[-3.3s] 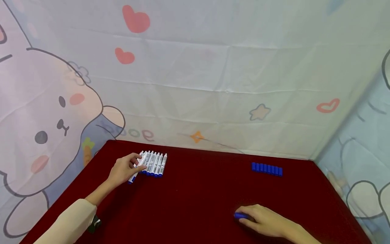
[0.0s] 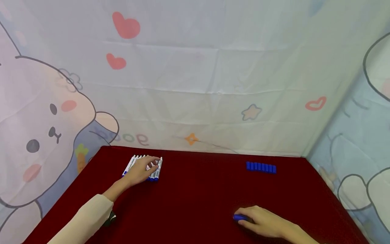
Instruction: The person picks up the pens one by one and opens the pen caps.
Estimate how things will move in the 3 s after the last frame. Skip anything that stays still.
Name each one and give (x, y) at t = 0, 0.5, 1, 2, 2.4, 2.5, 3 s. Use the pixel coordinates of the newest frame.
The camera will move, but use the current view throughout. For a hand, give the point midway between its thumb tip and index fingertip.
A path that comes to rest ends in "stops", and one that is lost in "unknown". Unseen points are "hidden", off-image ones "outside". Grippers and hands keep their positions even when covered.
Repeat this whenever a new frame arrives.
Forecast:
blue pen cap: (239, 218) (245, 210) (253, 193) (278, 168) (283, 165) (282, 166) hidden
left hand: (160, 161) (180, 179) (179, 186) (176, 195) stops
right hand: (232, 214) (237, 206) (245, 191) (270, 167) (274, 164) (274, 164) unknown

